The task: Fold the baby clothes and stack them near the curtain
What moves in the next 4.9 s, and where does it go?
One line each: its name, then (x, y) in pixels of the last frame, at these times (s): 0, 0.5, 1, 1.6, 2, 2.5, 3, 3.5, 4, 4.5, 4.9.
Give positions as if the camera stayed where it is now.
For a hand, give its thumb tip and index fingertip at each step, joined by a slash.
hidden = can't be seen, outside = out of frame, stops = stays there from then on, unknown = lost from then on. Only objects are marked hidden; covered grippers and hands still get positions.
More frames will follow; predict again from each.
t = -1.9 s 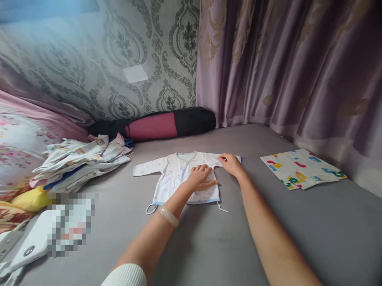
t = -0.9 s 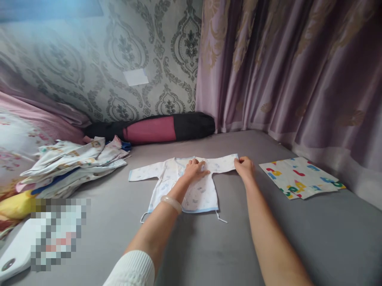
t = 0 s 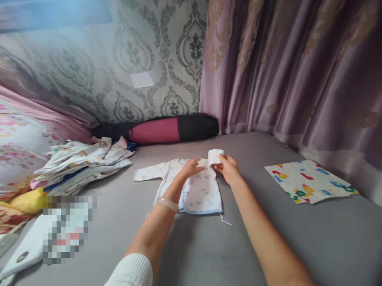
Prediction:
left hand: (205, 168)/(201, 161) (183, 167)/(186, 166) (185, 172)/(188, 166) (183, 172)/(187, 166) (183, 172)/(186, 166) (185, 173)/(188, 169) (185, 174)/(188, 170) (178, 171)/(180, 167) (164, 165)/(167, 165) (157, 166)/(161, 166) (147, 168)/(150, 168)
right hand: (218, 155)/(219, 156) (201, 163)/(198, 163) (221, 157)/(214, 155) (187, 175)/(187, 166) (187, 175)/(187, 166) (193, 172)/(198, 163) (201, 171)/(206, 161) (195, 167)/(200, 159) (192, 165)/(198, 158) (188, 166)/(196, 159) (177, 167)/(179, 159)

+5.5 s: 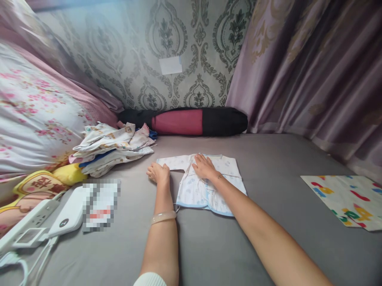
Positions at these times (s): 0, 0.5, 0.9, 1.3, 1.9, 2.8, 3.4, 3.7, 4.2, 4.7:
left hand: (164, 165)/(158, 165) (162, 160)/(161, 159) (173, 146)/(169, 148) (193, 149)/(192, 149) (216, 168)/(217, 166) (195, 166)/(198, 159) (206, 167)/(205, 160) stops
right hand: (193, 164)/(194, 157) (189, 162)/(188, 161) (184, 165)/(188, 159) (208, 154)/(205, 153) (215, 159)/(214, 167) (219, 164)/(221, 162) (210, 170)/(207, 162) (209, 169)/(207, 162) (211, 168)/(211, 161) (215, 167)/(217, 160)

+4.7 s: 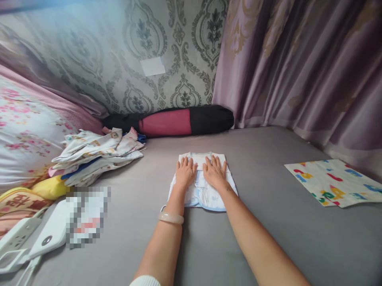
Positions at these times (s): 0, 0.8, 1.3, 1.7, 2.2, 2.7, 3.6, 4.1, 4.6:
left hand: (196, 165)/(192, 160) (179, 176)/(177, 175) (180, 174)/(175, 177) (170, 208)/(163, 211) (147, 196)/(146, 200) (168, 194)/(168, 190) (170, 201)/(177, 195) (171, 204)/(178, 200) (175, 192)/(178, 190)
right hand: (205, 165)/(206, 158) (227, 176)/(228, 173) (228, 173)/(229, 175) (238, 213)/(247, 218) (242, 220)/(244, 227) (243, 199)/(241, 200) (237, 202)/(229, 199) (242, 204)/(234, 202) (239, 195)/(231, 192)

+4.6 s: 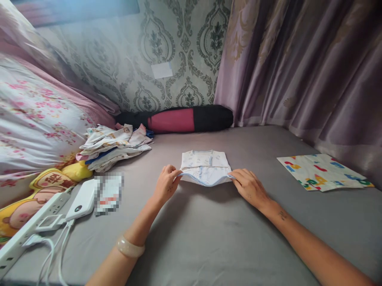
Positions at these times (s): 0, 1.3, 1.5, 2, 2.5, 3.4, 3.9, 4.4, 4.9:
left hand: (181, 175)/(183, 174) (184, 156)/(184, 157) (183, 155)/(182, 158) (199, 157)/(198, 156) (204, 160)/(203, 159) (202, 161)/(201, 155) (202, 159)/(201, 155) (202, 160)/(198, 155) (196, 160)/(193, 154)
right hand: (234, 178)/(228, 176) (224, 155)/(224, 156) (226, 154)/(226, 153) (209, 149)/(207, 149) (204, 153)/(201, 147) (205, 162)/(203, 154) (207, 161)/(205, 153) (208, 161)/(207, 155) (213, 161)/(212, 154)

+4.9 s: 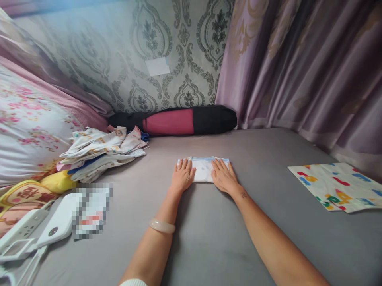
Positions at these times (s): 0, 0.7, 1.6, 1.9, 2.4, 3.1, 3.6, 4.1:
left hand: (195, 169)/(191, 162) (188, 168)/(184, 160) (203, 169)/(199, 161) (204, 171)/(200, 163) (179, 155)/(182, 155) (174, 162)/(177, 160) (171, 162)/(174, 161) (171, 162)/(174, 162)
right hand: (214, 171)/(213, 162) (221, 168)/(223, 159) (209, 169)/(209, 160) (209, 171)/(209, 162) (197, 170)/(199, 162) (189, 172)/(192, 163) (185, 171)/(188, 161) (182, 172)/(186, 163)

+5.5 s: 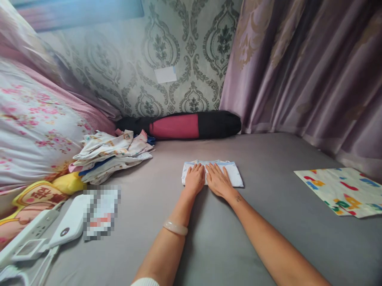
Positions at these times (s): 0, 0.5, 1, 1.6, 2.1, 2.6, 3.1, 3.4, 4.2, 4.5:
white baby shirt with blue trim: (212, 174) (212, 174) (212, 174) (212, 174) (211, 174) (211, 171) (213, 161) (214, 173) (216, 188) (213, 186)
left hand: (204, 172)/(205, 168) (208, 172)/(208, 166) (208, 172)/(206, 166) (198, 170)/(201, 166) (192, 168)/(193, 164) (191, 163)/(192, 160) (189, 156)/(192, 155) (188, 172)/(193, 170) (195, 186)/(203, 177) (210, 184)/(210, 175)
right hand: (208, 175)/(206, 166) (214, 173)/(213, 165) (215, 172)/(215, 164) (223, 169)/(221, 166) (226, 167)/(223, 162) (229, 163)/(224, 161) (236, 157)/(230, 155) (241, 174)/(234, 173) (231, 187)/(221, 181) (214, 186)/(210, 174)

